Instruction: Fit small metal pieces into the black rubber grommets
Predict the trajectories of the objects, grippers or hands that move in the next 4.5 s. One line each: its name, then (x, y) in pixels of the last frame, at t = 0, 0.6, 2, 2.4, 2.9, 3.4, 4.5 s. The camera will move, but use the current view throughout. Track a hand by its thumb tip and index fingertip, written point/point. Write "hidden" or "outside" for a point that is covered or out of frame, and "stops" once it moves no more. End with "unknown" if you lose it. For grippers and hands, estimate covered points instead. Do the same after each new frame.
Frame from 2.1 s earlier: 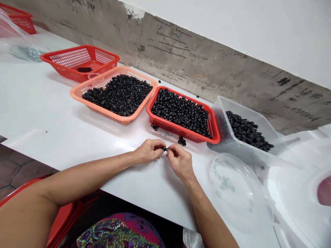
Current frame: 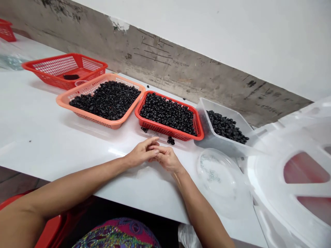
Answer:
black rubber grommet: (157, 150) (159, 147) (172, 142) hidden hidden hidden hidden
black rubber grommet: hidden hidden hidden hidden (149, 137) (149, 139) (153, 146)
left hand: (158, 152)/(161, 140) (154, 139)/(158, 140) (145, 138)/(149, 137) (151, 145)/(156, 140) (150, 139)/(152, 136) (150, 143)/(151, 137) (154, 149)/(156, 145)
right hand: (156, 154)/(149, 149) (161, 146)/(154, 146) (173, 144)/(171, 139) (170, 143)/(170, 141) (160, 144)/(157, 139) (159, 143)/(158, 144) (157, 145)/(157, 147)

